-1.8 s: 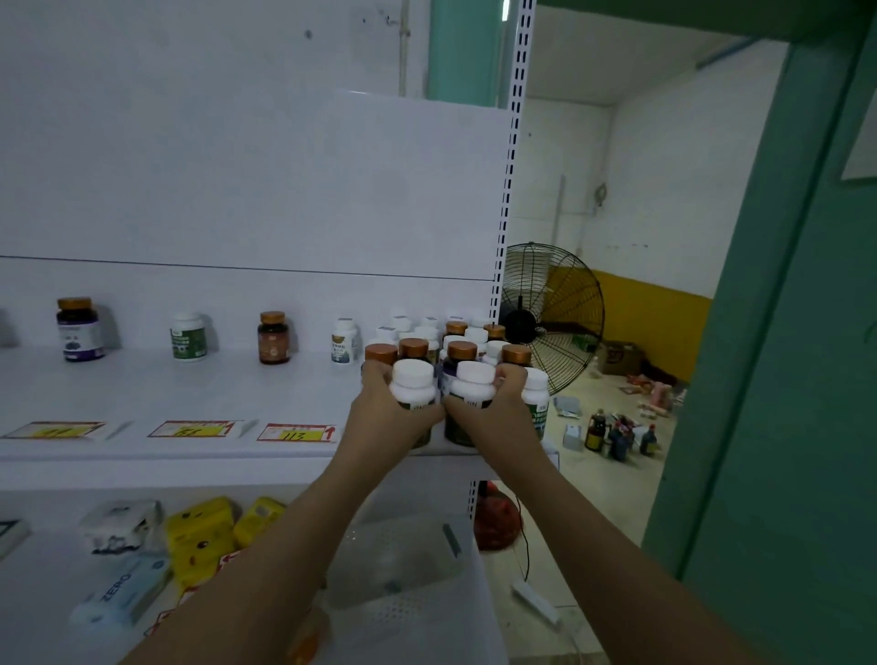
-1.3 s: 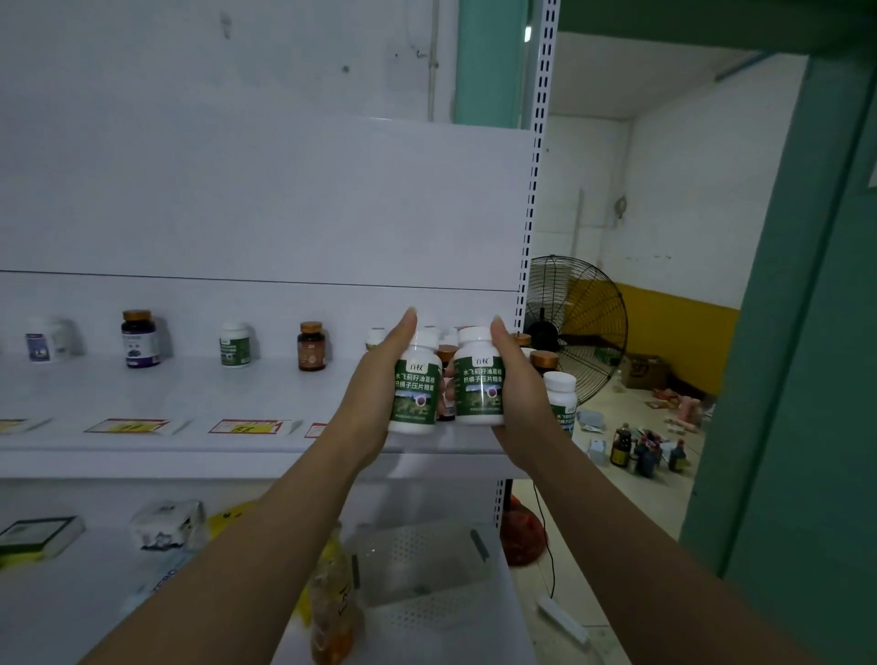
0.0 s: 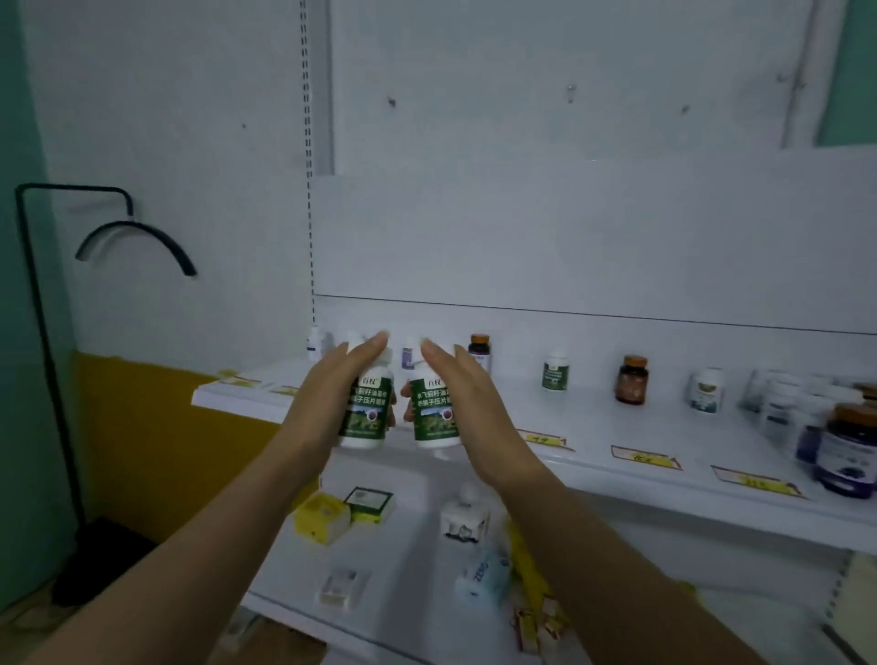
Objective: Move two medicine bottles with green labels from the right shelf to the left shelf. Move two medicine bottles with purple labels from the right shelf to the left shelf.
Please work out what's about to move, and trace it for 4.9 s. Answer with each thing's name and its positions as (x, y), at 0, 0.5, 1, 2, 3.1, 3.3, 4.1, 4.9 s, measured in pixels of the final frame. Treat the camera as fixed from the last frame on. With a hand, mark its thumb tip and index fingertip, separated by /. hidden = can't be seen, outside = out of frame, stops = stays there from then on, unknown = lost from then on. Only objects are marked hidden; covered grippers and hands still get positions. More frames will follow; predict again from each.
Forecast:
white bottle with green label: (366, 400) (528, 371) (544, 379) (558, 379) stops
white bottle with green label: (434, 403) (577, 368) (590, 377) (585, 373) stops
left hand: (389, 334)/(396, 358) (541, 335)/(543, 339) (554, 356)/(548, 357) (567, 355)/(555, 358) (587, 413)/(577, 396) (696, 474)/(685, 449) outside outside/(830, 439)
right hand: (417, 344)/(423, 350) (571, 328)/(567, 335) (584, 351)/(589, 351) (580, 353)/(586, 350) (636, 418)/(655, 413) (748, 482)/(775, 481) outside outside

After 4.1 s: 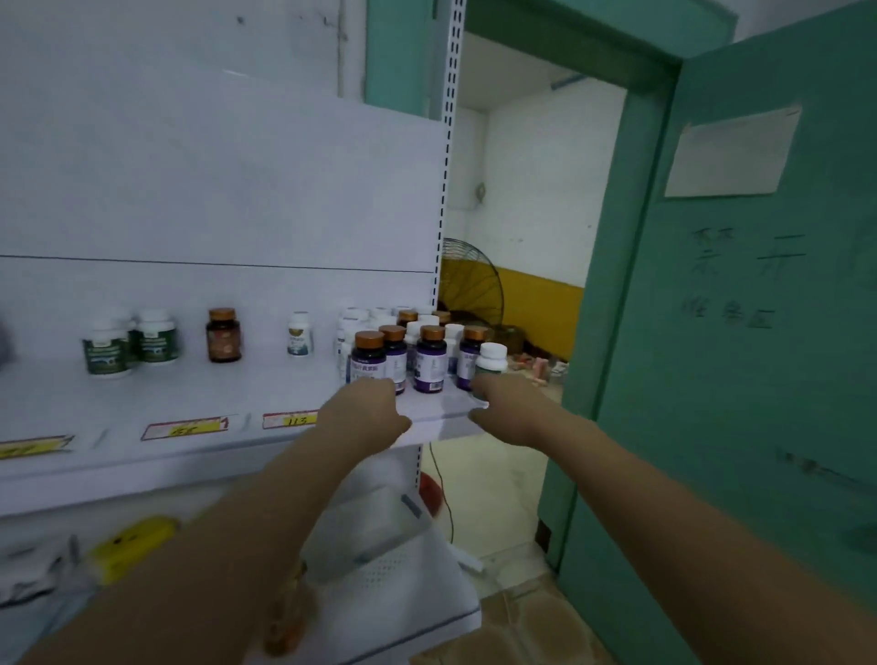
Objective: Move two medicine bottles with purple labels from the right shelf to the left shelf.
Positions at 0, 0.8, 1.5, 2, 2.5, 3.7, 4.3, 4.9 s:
purple bottle with copper cap: (367, 359) (365, 370) (314, 325) (295, 338) outside outside outside outside
purple bottle with copper cap: (393, 358) (389, 354) (395, 319) (365, 337) (108, 396) outside outside outside
left hand: (409, 416)/(388, 403) (382, 372)/(358, 362) (343, 325)/(316, 303) (301, 288)/(316, 320) outside outside outside outside
right hand: (468, 410)/(468, 388) (383, 336)/(392, 321) (395, 279)/(377, 296) (366, 272)/(335, 311) (73, 290)/(39, 360) outside outside outside/(6, 310)

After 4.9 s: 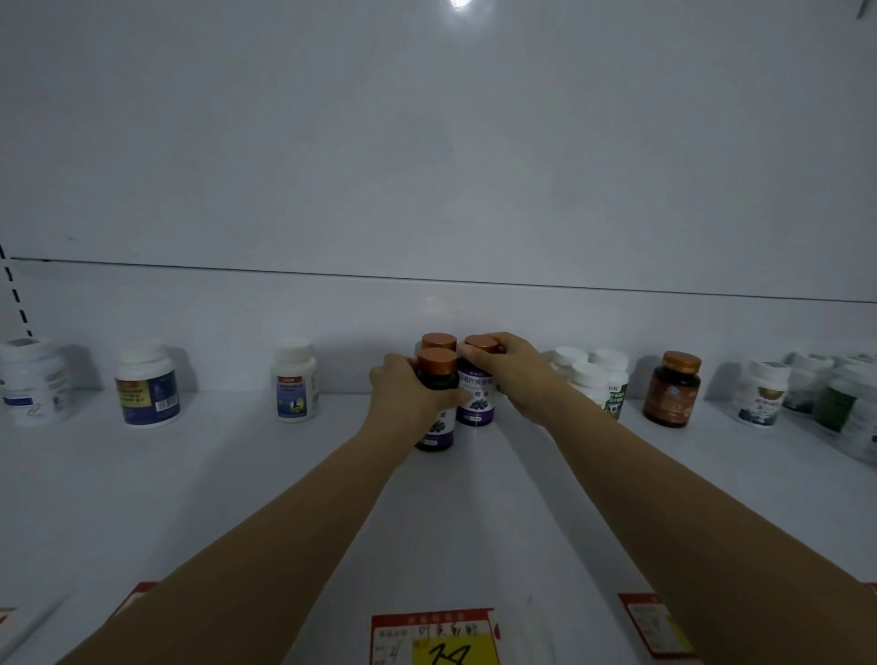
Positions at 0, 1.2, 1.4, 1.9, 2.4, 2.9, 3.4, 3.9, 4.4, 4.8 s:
left hand: (473, 397)/(431, 371) (432, 449)/(407, 413) (434, 470)/(408, 433) outside/(784, 546) unknown
right hand: (459, 348)/(469, 343) (516, 391)/(513, 383) (534, 432)/(527, 411) outside unknown

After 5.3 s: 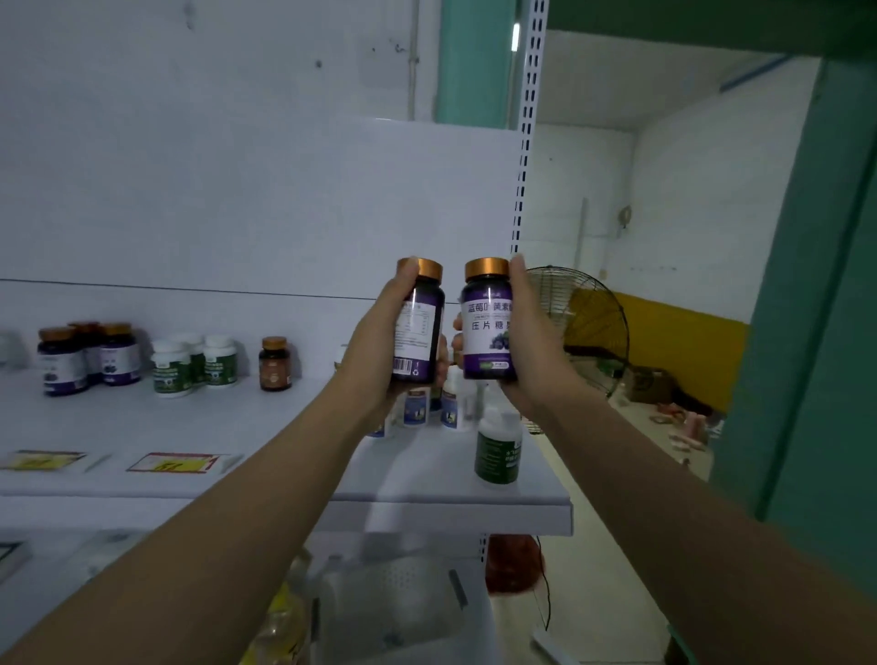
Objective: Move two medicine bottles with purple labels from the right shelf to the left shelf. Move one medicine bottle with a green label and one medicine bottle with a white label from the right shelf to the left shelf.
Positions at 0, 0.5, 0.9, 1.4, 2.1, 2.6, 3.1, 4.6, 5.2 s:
purple bottle with copper cap: (417, 321) (135, 344) outside outside outside (10, 374) (32, 373) outside outside
purple bottle with copper cap: (488, 318) (253, 330) outside outside (10, 321) (76, 359) (89, 361) hidden hidden
left hand: (419, 266)/(439, 310) (109, 288)/(152, 315) outside outside outside (9, 373)/(21, 355) (31, 374)/(41, 359) (111, 473)/(168, 446) (390, 494)/(393, 459)
right hand: (510, 259)/(461, 303) (265, 257)/(214, 311) outside outside outside/(14, 291) (43, 346)/(82, 342) (58, 349)/(107, 340) (172, 522)/(234, 521) (486, 541)/(533, 503)

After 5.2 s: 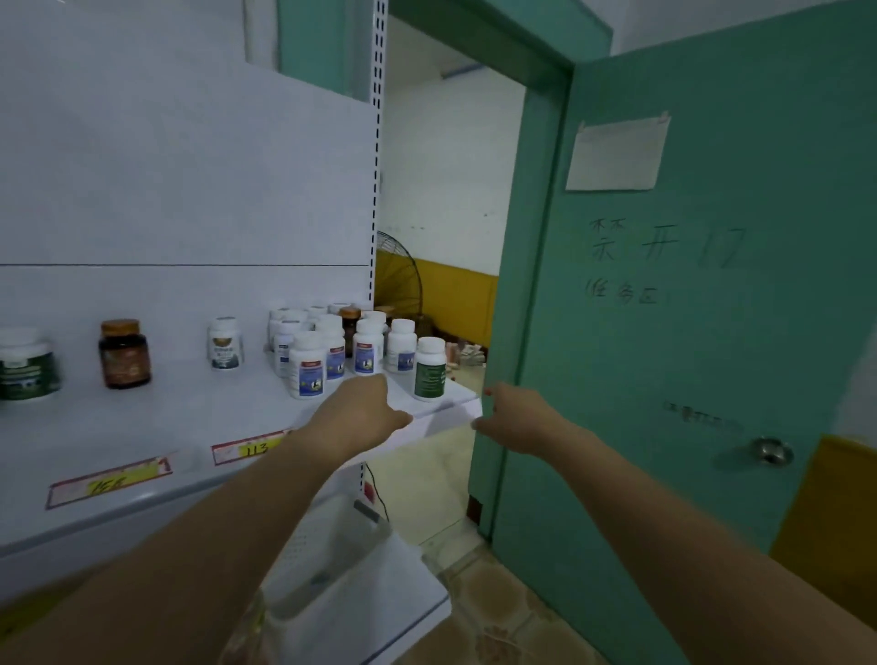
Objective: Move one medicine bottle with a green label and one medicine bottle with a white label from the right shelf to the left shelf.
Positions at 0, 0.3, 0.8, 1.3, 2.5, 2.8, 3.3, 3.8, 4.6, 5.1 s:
white bottle with green label: (430, 367) (430, 367) (417, 366) (383, 348) outside outside (17, 382) (20, 375) (9, 380) (9, 380)
white bottle with blue-and-white label: (401, 346) (401, 346) (401, 346) (420, 326) (105, 358) (1, 372) (146, 351) (151, 351) outside hidden
left hand: (412, 409)/(386, 391) (423, 399)/(401, 371) (434, 375)/(414, 356) (401, 320)/(383, 323) outside outside (64, 352)/(26, 341) (54, 348)/(12, 327) outside unknown
right hand: (476, 417)/(485, 390) (430, 373)/(454, 334) (417, 323)/(428, 311) (407, 312)/(409, 308) (46, 274)/(30, 327) outside (103, 286)/(108, 329) (115, 299)/(116, 335) outside unknown

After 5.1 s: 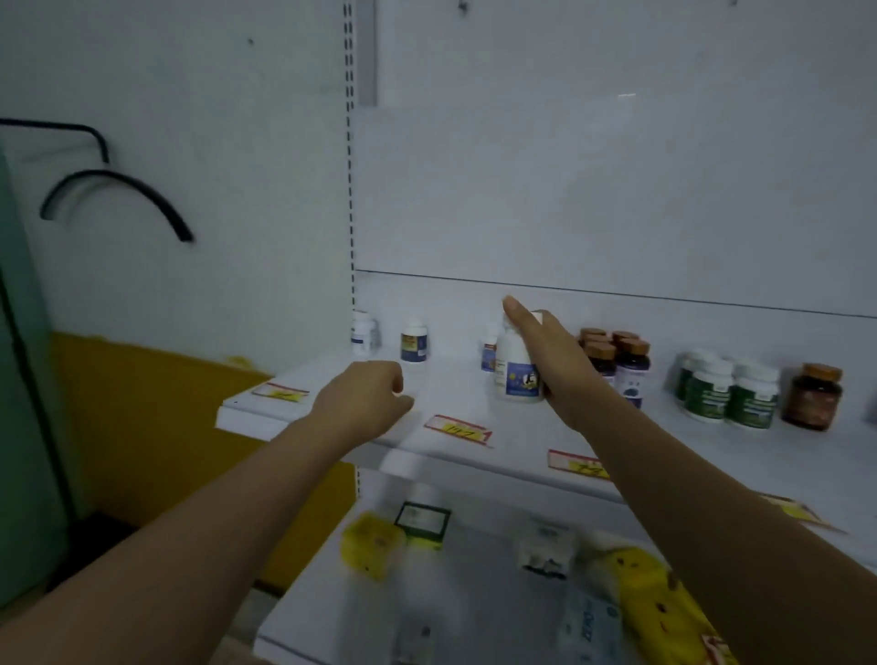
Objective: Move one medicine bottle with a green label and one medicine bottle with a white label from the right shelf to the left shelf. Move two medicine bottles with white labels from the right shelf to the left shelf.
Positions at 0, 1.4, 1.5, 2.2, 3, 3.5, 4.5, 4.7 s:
white bottle with blue-and-white label: (518, 361) (507, 351) (507, 351) (483, 342) hidden hidden hidden hidden
left hand: (412, 393)/(398, 389) (442, 365)/(442, 359) (442, 364)/(442, 358) (458, 370)/(455, 364) outside outside outside outside
right hand: (504, 296)/(503, 328) (510, 325)/(521, 332) (510, 324)/(519, 331) (510, 381)/(534, 369) unknown

